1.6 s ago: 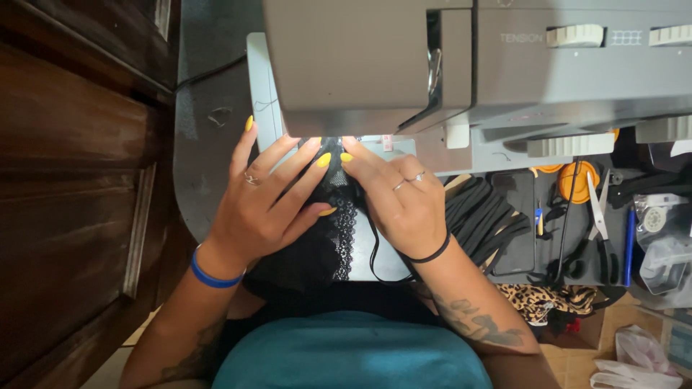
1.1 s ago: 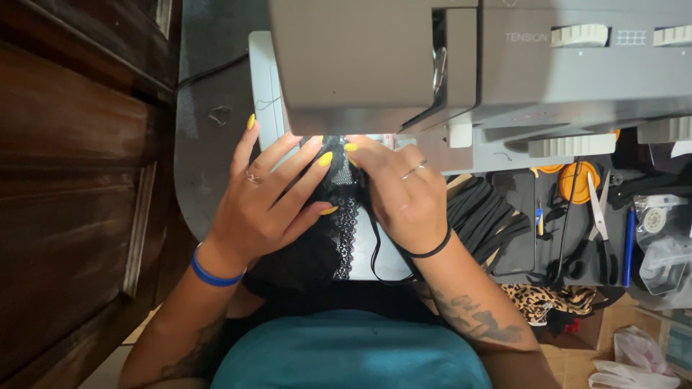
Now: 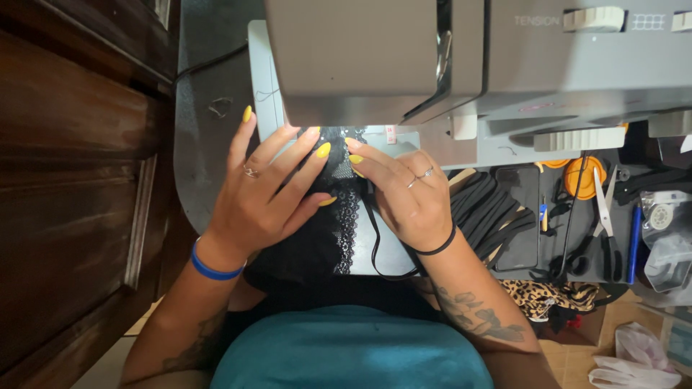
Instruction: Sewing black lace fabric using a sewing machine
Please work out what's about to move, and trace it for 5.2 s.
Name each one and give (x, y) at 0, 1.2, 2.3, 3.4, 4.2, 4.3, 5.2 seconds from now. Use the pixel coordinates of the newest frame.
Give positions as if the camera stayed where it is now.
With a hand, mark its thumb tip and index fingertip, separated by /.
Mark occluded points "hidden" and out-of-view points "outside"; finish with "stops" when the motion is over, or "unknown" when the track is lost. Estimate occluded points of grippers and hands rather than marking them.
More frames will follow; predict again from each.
black lace garment: (329, 216) (328, 218) (327, 221) (328, 217) (321, 234) (323, 243) (318, 250)
black elastic strip: (372, 218) (371, 218) (372, 223) (373, 221) (374, 233) (375, 235) (382, 180)
left hand: (328, 195)/(323, 155) (327, 193)/(317, 151) (333, 200)/(316, 148) (337, 190)/(319, 131) (289, 286)/(251, 275) (271, 289)/(266, 289) (281, 287)/(295, 252)
right hand: (383, 168)/(357, 161) (387, 165)/(356, 160) (384, 159)/(354, 154) (380, 149)/(352, 140) (370, 136)/(356, 131) (380, 135)/(358, 136) (397, 177)/(383, 167)

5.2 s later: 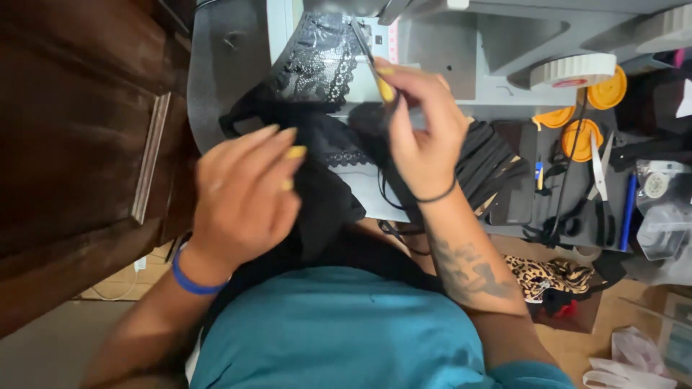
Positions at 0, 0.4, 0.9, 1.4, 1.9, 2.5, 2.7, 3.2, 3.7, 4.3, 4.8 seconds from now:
black lace garment: (319, 135) (355, 164) (341, 160) (345, 180) (329, 131) (332, 124) (332, 123) (330, 127) (335, 119) stops
black elastic strip: (383, 92) (392, 103) (367, 151) (371, 93) (374, 171) (381, 159) (383, 158) (381, 150) (382, 154) (378, 160) (377, 159)
left hand: (282, 182)/(297, 152) (366, 137)/(368, 104) (357, 89)/(366, 76) (372, 116)/(371, 102) (306, 136)/(316, 123) (294, 127)/(301, 118) (295, 128)/(304, 119) (297, 125)/(308, 117) (304, 127)/(313, 111) (326, 115)/(318, 80) (325, 116)/(317, 81)
right hand: (397, 90)/(384, 77) (421, 153)/(418, 143) (369, 236)/(354, 221) (367, 76)/(359, 51) (381, 81)/(355, 67) (386, 81)/(360, 67) (380, 82)/(361, 66) (401, 71)/(378, 59) (377, 85)/(365, 77) (386, 93)/(361, 83) (386, 90)/(360, 82)

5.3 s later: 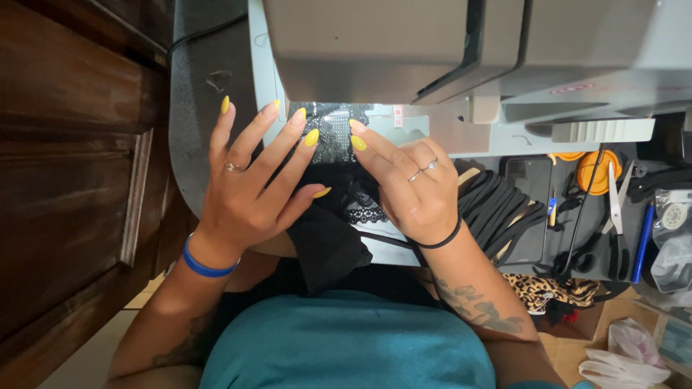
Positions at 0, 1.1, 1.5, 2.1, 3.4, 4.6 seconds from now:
left hand: (323, 188)/(312, 143) (323, 188)/(306, 139) (326, 188)/(308, 136) (335, 182)/(310, 115) (343, 190)/(339, 173) (313, 182)/(311, 157)
right hand: (388, 161)/(360, 146) (396, 157)/(360, 141) (386, 148)/(356, 133) (397, 128)/(352, 114) (382, 152)/(356, 142) (394, 156)/(378, 155)

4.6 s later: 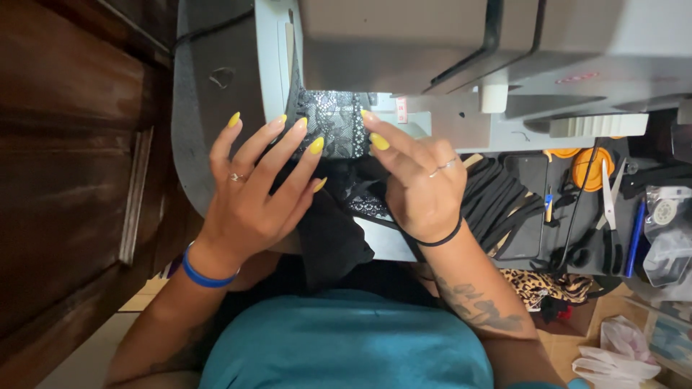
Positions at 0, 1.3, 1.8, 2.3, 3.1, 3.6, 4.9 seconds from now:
black elastic strip: (381, 221) (375, 220) (358, 182) (361, 179) (358, 176) (359, 166) (392, 192)
left hand: (319, 177)/(318, 152) (313, 178)/(312, 156) (314, 180)/(310, 159) (321, 183)/(314, 151) (326, 180)/(316, 142) (330, 174)/(312, 127) (338, 221)/(337, 213)
right hand: (400, 150)/(384, 149) (391, 151)/(367, 146) (386, 150)/(366, 146) (395, 142)/(368, 137) (399, 131)/(366, 124) (397, 123)/(363, 113) (412, 166)/(395, 164)

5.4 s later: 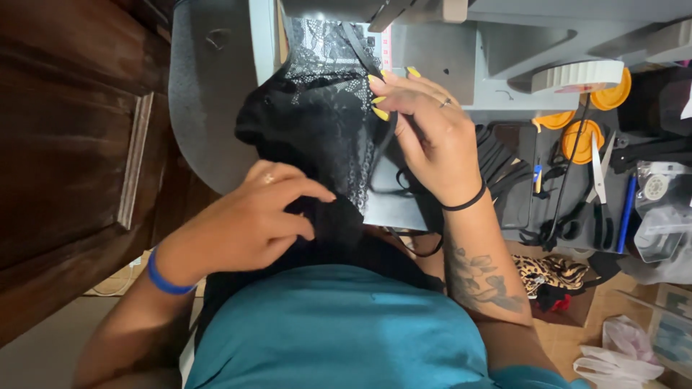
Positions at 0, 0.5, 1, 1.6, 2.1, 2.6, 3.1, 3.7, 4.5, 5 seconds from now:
black lace garment: (316, 135) (330, 162) (313, 95) (315, 123) (310, 122) (305, 123) (302, 123) (301, 122) (303, 130) (304, 126)
black elastic strip: (382, 146) (344, 152) (361, 103) (359, 157) (358, 155) (357, 154) (355, 152) (354, 150) (356, 143) (357, 153)
left hand: (299, 222)/(304, 239) (330, 123)/(341, 92) (377, 131)/(370, 121) (326, 130)/(315, 98) (288, 161)/(292, 145) (266, 162)/(272, 148) (265, 159)/(272, 146) (262, 153)/(269, 144) stops
right hand: (402, 110)/(384, 111) (332, 248)/(322, 234) (362, 84)/(348, 55) (387, 80)/(361, 68) (372, 85)/(347, 75) (382, 83)/(351, 74) (369, 75)/(353, 66) (372, 80)/(346, 68) (367, 99)/(356, 85) (360, 102)/(351, 91)

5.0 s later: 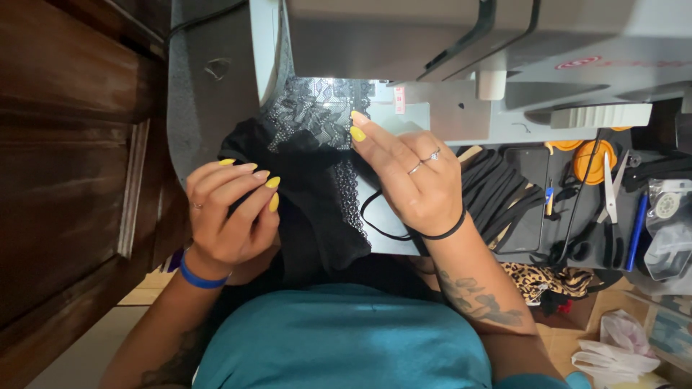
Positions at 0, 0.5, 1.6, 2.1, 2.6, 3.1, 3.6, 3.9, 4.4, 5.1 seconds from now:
black lace garment: (311, 171) (310, 171) (319, 169) (318, 168) (320, 165) stops
left hand: (270, 194)/(274, 189) (269, 197)/(276, 190) (317, 185)/(295, 147) (314, 187)/(293, 144) (320, 186)/(293, 133) (325, 179)/(295, 119) (323, 190)/(301, 139) stops
right hand: (370, 147)/(361, 136) (377, 147)/(360, 136) (375, 145)/(365, 134) (386, 139)/(363, 130) (392, 129)/(359, 118) (399, 118)/(359, 105) (380, 137)/(362, 123) (381, 142)/(360, 129) (379, 134)/(368, 132) (398, 118)/(389, 113)

